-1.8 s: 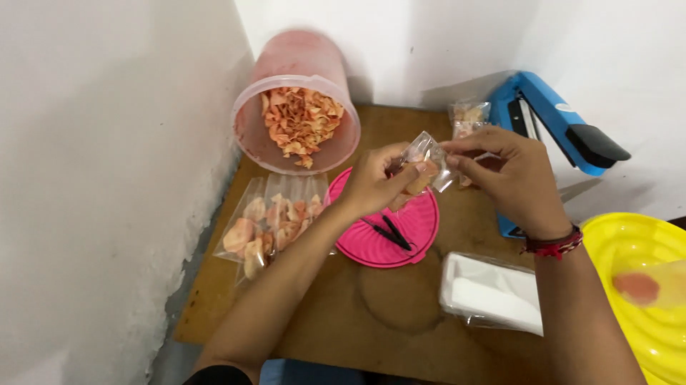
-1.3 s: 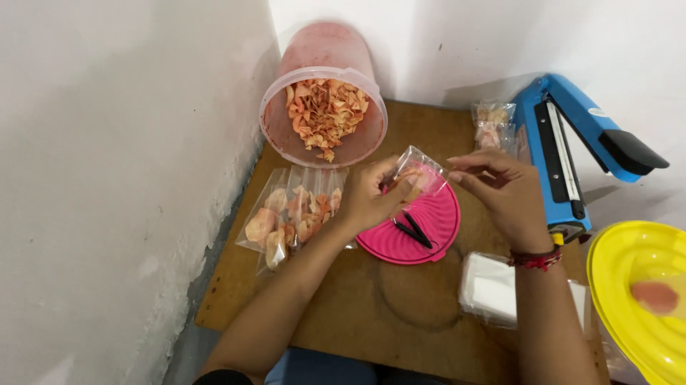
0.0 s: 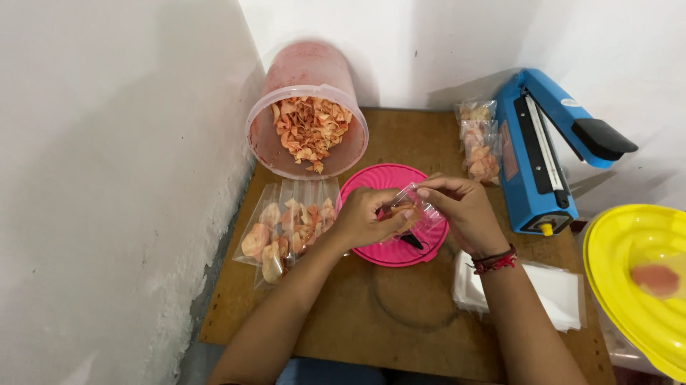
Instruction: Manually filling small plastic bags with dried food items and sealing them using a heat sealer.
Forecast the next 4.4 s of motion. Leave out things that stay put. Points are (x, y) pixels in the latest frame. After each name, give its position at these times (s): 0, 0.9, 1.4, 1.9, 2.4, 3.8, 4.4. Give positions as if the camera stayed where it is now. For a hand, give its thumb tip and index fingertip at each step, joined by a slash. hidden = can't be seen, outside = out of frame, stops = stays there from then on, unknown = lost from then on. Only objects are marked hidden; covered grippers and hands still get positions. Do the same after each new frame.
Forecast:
small clear bag of dried chips: (408, 212) (413, 215) (388, 219) (467, 183) (477, 172) (478, 172) (469, 171)
left hand: (406, 215)/(408, 209) (408, 214)/(409, 214) (381, 194)/(405, 211) (355, 165)/(393, 154) (366, 174)/(385, 151) (377, 179)/(393, 164) (378, 182)/(394, 160)
right hand: (415, 195)/(413, 190) (445, 172)/(441, 177) (414, 209)/(410, 183) (488, 164)/(485, 163) (479, 190)/(484, 132) (498, 173)/(492, 163) (460, 196)/(446, 176)

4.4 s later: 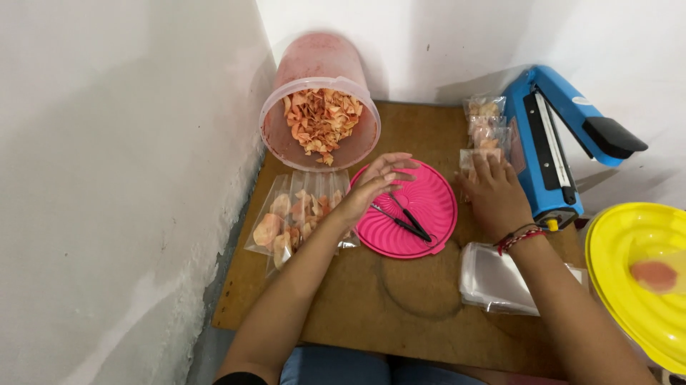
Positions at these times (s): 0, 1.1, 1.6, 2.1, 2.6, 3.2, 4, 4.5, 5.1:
small clear bag of dried chips: (480, 166) (488, 162) (489, 167) (490, 170) (496, 169) stops
small clear bag of dried chips: (283, 247) (283, 247) (283, 247) (283, 247) (289, 262) (421, 224) (442, 209) (444, 223) (440, 222)
left hand: (394, 175)/(408, 154) (400, 176)/(410, 156) (401, 178)/(411, 157) (393, 188)/(390, 186) (274, 212)/(269, 214) (435, 189)/(427, 174) (429, 183)/(439, 177) (423, 190)/(433, 170) (427, 190)/(435, 182)
right hand: (469, 191)/(457, 171) (487, 177)/(483, 168) (487, 187)/(478, 175) (483, 206)/(470, 194) (425, 208)/(420, 198) (444, 207)/(434, 187) (464, 188)/(460, 176) (470, 193)/(467, 180) (466, 200)/(461, 192)

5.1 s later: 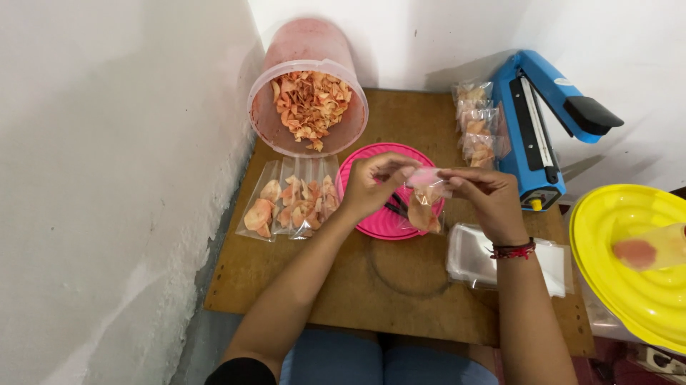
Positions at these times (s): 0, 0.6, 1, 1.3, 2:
small clear bag of dried chips: (424, 203) (428, 193) (430, 188) stops
left hand: (411, 169)/(419, 162) (427, 182)/(429, 183) (428, 182)/(427, 178) (426, 185)/(426, 177) (425, 177)/(424, 191)
right hand: (450, 180)/(445, 172) (451, 176)/(457, 154) (451, 174)/(455, 165) (449, 178)/(456, 166) (452, 179)/(455, 171)

